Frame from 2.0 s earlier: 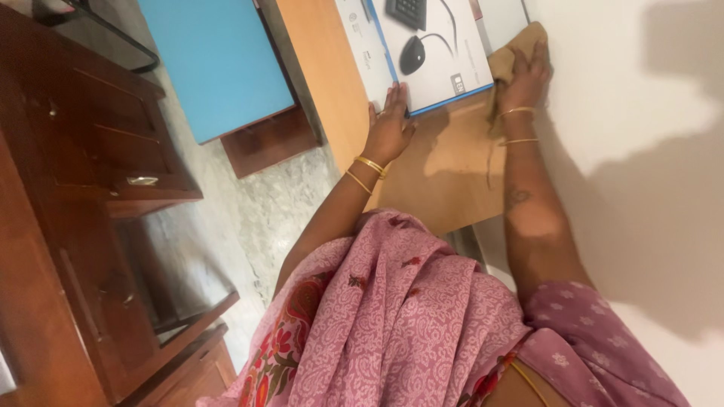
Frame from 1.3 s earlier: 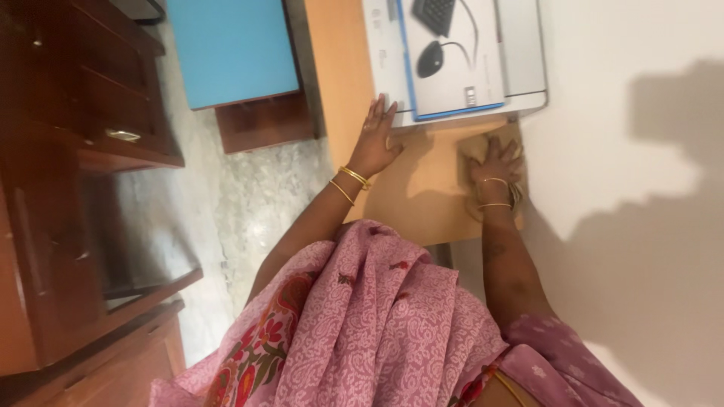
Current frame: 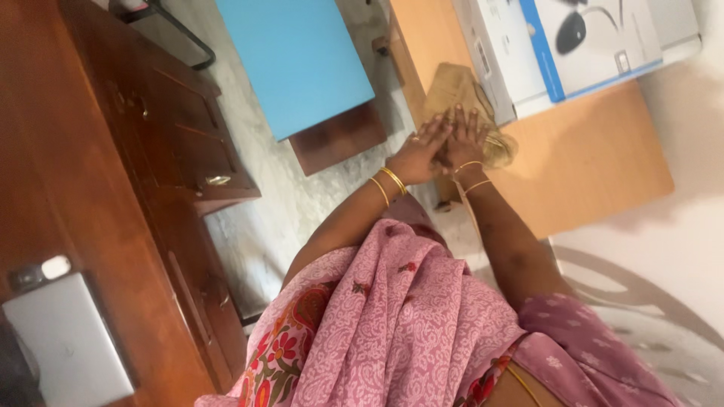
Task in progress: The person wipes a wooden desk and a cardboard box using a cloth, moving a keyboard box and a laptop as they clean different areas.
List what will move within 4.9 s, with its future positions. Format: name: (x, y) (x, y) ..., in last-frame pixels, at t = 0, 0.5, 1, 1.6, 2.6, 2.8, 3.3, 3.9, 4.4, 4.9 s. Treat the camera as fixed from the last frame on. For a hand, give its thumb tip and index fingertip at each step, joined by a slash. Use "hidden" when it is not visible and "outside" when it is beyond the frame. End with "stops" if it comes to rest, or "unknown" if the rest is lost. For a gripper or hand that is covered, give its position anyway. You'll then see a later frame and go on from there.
tan cleaning cloth: (464, 107) (422, 5) outside outside (512, 161) (572, 156) (639, 162) (548, 219) (462, 236) outside
left hand: (443, 172)/(449, 126) (444, 65)/(430, 23) outside (435, 40)/(427, 11) (550, 210)/(536, 192) (577, 209)/(577, 174) (501, 190)/(511, 139) (491, 189)/(504, 149) (394, 132)/(395, 93) (468, 92)/(470, 34)
right hand: (438, 159)/(447, 119) (398, 46)/(407, 11) outside (392, 14)/outside (486, 170)/(502, 138) (539, 160)/(565, 131) (639, 156)/(672, 153) (549, 213)/(574, 225) (483, 230)/(485, 240) outside

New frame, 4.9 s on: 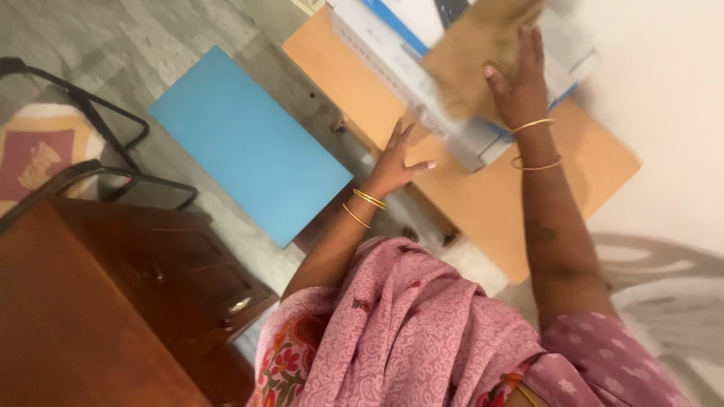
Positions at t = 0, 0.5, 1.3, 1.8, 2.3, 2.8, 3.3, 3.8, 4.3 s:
tan cleaning cloth: (481, 59) (455, 43) outside outside outside outside outside (355, 28) (350, 24)
white and blue HP keyboard box: (452, 23) (452, 23) (461, 12) (488, 23) (484, 19) (484, 21) (484, 13) stops
left hand: (433, 166)/(414, 120) (501, 75)/(492, 44) outside outside outside outside (347, 3)/outside (367, 31)/(341, 22) (371, 26)/(337, 21)
right hand: (489, 68)/(525, 29) (504, 46)/(513, 33) (468, 59)/(499, 28) (492, 49)/(527, 22) (491, 44)/(526, 19) (490, 33)/(523, 13) (487, 27)/(521, 8) stops

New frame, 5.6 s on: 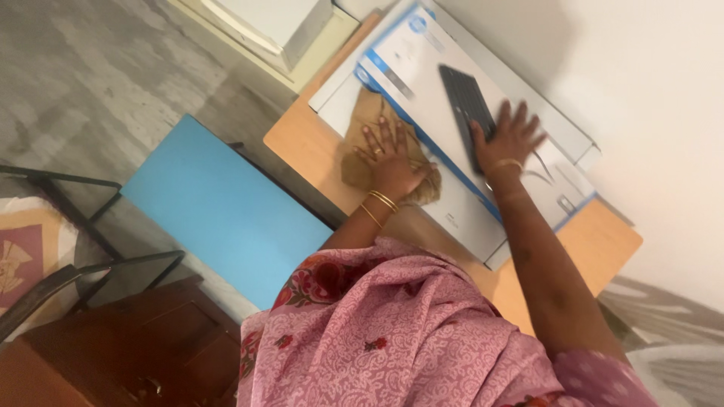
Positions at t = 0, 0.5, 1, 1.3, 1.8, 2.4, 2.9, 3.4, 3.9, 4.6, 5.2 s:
tan cleaning cloth: (385, 149) (417, 181) (468, 229) (495, 255) (534, 247) (498, 213) (558, 168) (543, 178) (524, 129) (432, 37) (414, 20)
white and blue HP keyboard box: (469, 113) (466, 109) (485, 139) (485, 139) (485, 139) (485, 139) (483, 152) (469, 162) (441, 128) (426, 128) (428, 131)
left hand: (435, 164)/(396, 123) (468, 203)/(431, 156) (516, 251)/(489, 215) (518, 274)/(526, 252) (531, 240)/(522, 206) (478, 222)/(460, 195) (519, 217)/(479, 199) (533, 241)/(479, 216) (547, 183)/(510, 164) (552, 184)/(513, 167) (554, 182)/(514, 167)
right hand: (472, 124)/(508, 100) (478, 126)/(497, 107) (561, 233)/(563, 215) (604, 260)/(593, 245) (519, 272)/(538, 234) (506, 236)/(504, 216) (564, 168)/(563, 144) (548, 175)/(545, 157) (518, 145)/(514, 116) (416, 33)/(407, 22) (408, 27)/outside

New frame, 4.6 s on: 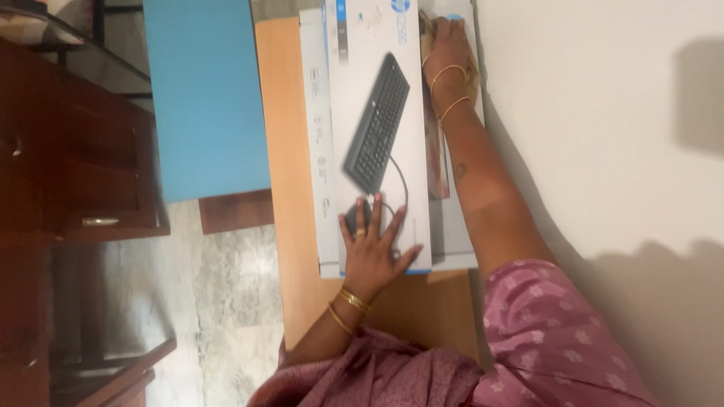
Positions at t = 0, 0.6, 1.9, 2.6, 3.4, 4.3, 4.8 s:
tan cleaning cloth: (448, 54) (448, 30) (470, 227) (408, 229) (393, 242) (381, 240) (391, 239)
left hand: (419, 248)/(402, 207) (421, 247)/(403, 207) (395, 276)/(382, 220) (372, 271)/(364, 229) (370, 268)/(344, 220) (366, 259)/(348, 218) (372, 258)/(358, 212)
right hand: (435, 37)/(436, 23) (437, 31)/(448, 0) (452, 239)/(472, 217) (378, 241)/(385, 208) (376, 252)/(371, 228) (362, 253)/(362, 228) (369, 250)/(373, 226)

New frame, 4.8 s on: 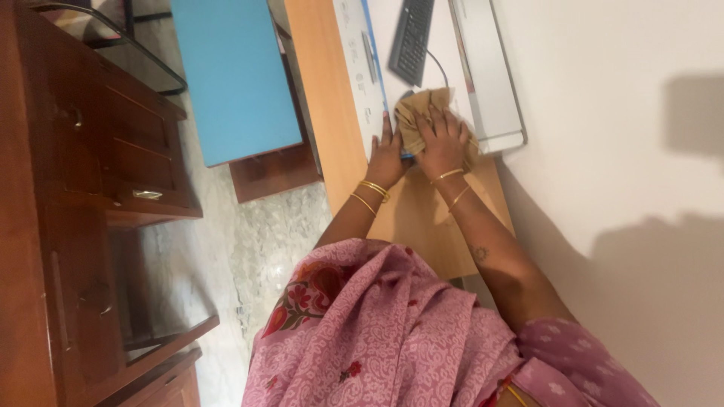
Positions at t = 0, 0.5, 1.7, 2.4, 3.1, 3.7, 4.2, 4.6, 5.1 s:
tan cleaning cloth: (434, 127) (438, 112) (444, 107) (379, 152) (390, 153) (424, 93) outside outside (435, 3)
white and blue HP keyboard box: (415, 45) (415, 45) (415, 45) (415, 45) (415, 45) (415, 45) (418, 11) (417, 3) (421, 8)
left hand: (415, 161)/(398, 119) (419, 161)/(399, 115) (405, 165)/(364, 136) (349, 165)/(358, 158) (355, 128)/(352, 121) (417, 126)/(388, 103) (442, 119)/(419, 93) stops
right hand: (415, 143)/(418, 116) (419, 125)/(423, 100) (421, 124)/(434, 93) (366, 166)/(357, 144) (401, 169)/(393, 143) (401, 114)/(398, 81) outside outside (425, 3)/outside

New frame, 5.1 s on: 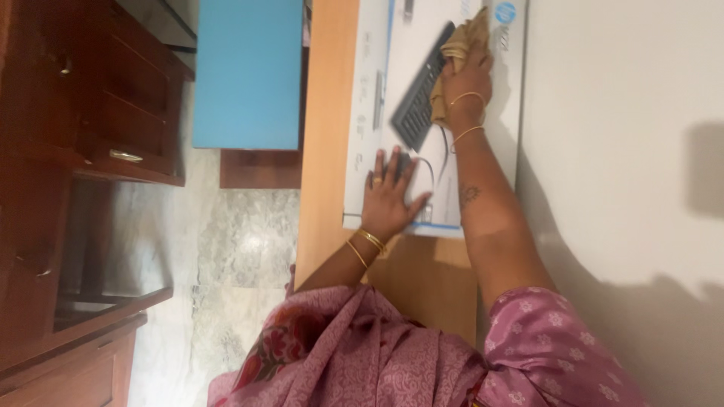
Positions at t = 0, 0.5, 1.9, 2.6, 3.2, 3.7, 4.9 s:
tan cleaning cloth: (460, 66) (456, 159) (407, 208) (414, 206) (492, 241) (461, 274) (356, 268)
white and blue HP keyboard box: (430, 90) (418, 125) (378, 186) stops
left hand: (428, 195)/(414, 159) (415, 190)/(400, 157) (398, 224)/(381, 177) (393, 234)/(381, 185) (375, 268)/(376, 215) (365, 268)/(377, 215) (313, 240)/(312, 220)
right hand: (449, 62)/(481, 41) (441, 160)/(476, 140) (403, 241)/(396, 217) (407, 234)/(400, 216) (466, 258)/(492, 243) (421, 258)/(454, 246) (336, 263)/(353, 239)

